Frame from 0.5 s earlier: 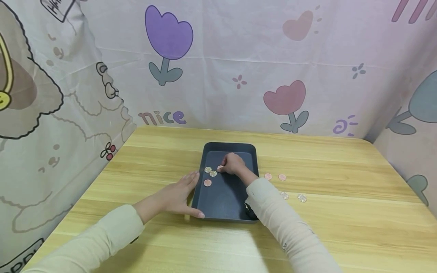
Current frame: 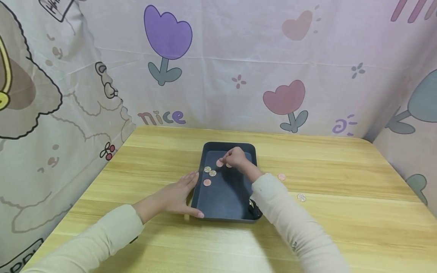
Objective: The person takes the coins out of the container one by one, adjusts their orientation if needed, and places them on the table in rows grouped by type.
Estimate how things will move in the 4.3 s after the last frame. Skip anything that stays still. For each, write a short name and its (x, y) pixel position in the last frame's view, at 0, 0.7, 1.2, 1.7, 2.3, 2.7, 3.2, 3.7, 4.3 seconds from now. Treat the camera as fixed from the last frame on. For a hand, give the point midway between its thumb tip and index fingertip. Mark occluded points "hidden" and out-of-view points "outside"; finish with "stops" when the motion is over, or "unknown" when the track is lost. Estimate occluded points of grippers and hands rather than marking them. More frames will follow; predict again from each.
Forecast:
copper coin: (220, 163) (229, 161) (244, 166) (259, 168) (286, 173) (295, 176) (298, 178) stops
right hand: (218, 163) (228, 161) (242, 165) (259, 169) (287, 175) (295, 178) (299, 181) (300, 180) (290, 164)

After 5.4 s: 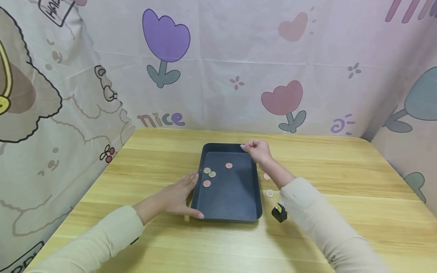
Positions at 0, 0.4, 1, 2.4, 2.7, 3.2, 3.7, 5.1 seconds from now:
copper coin: (229, 165) (229, 165) (229, 165) (228, 164) (229, 160) (238, 160) (251, 164) (293, 174)
right hand: (239, 148) (227, 147) (224, 159) (225, 164) (226, 162) (236, 162) (250, 165) (293, 175)

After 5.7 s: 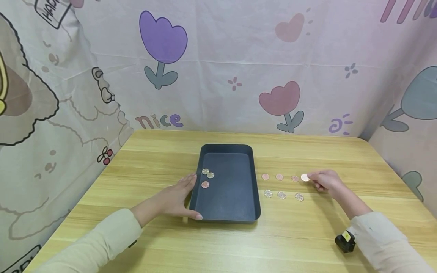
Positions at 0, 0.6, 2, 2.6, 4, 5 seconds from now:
right hand: (304, 180) (311, 184) (276, 166) (245, 174) (200, 184) (199, 189)

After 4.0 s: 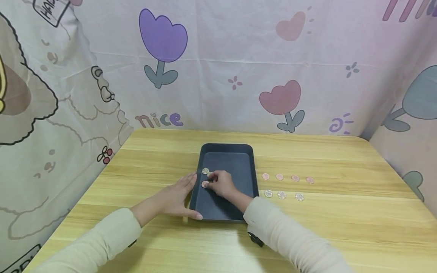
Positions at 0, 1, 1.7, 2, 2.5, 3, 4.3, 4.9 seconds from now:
copper coin: (205, 184) (204, 186) (213, 186) (222, 181) (244, 175) (265, 175) (314, 178) (324, 179)
right hand: (200, 184) (199, 189) (211, 186) (222, 183) (244, 176) (265, 176) (314, 182) (324, 184)

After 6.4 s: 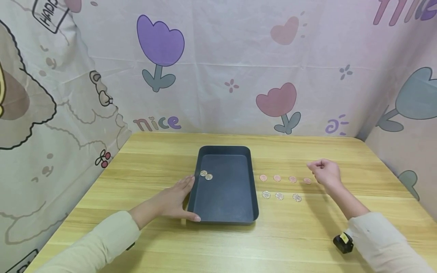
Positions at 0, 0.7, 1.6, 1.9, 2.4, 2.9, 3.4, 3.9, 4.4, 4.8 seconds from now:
gold coin: (208, 177) (208, 177) (208, 177) (208, 177) (208, 177) (208, 177) (208, 177) (212, 170) (227, 160) (236, 161)
right hand: (307, 167) (277, 160) (228, 145) (213, 146) (204, 159) (203, 177) (204, 179) (210, 170) (224, 162) (235, 163)

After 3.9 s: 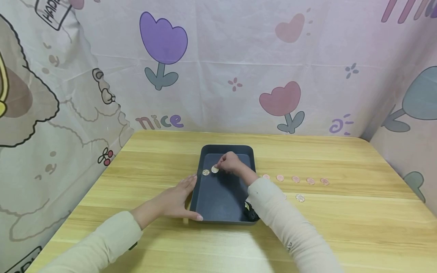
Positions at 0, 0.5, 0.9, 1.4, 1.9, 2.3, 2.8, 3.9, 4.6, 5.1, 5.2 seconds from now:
gold coin: (215, 169) (230, 160) (239, 161) (253, 169) (268, 177) (285, 183) (306, 190) (317, 198) hidden hidden hidden
right hand: (213, 169) (227, 161) (238, 162) (252, 171) (269, 179) (287, 186) (308, 194) (317, 192) (273, 168) (242, 158) (236, 155)

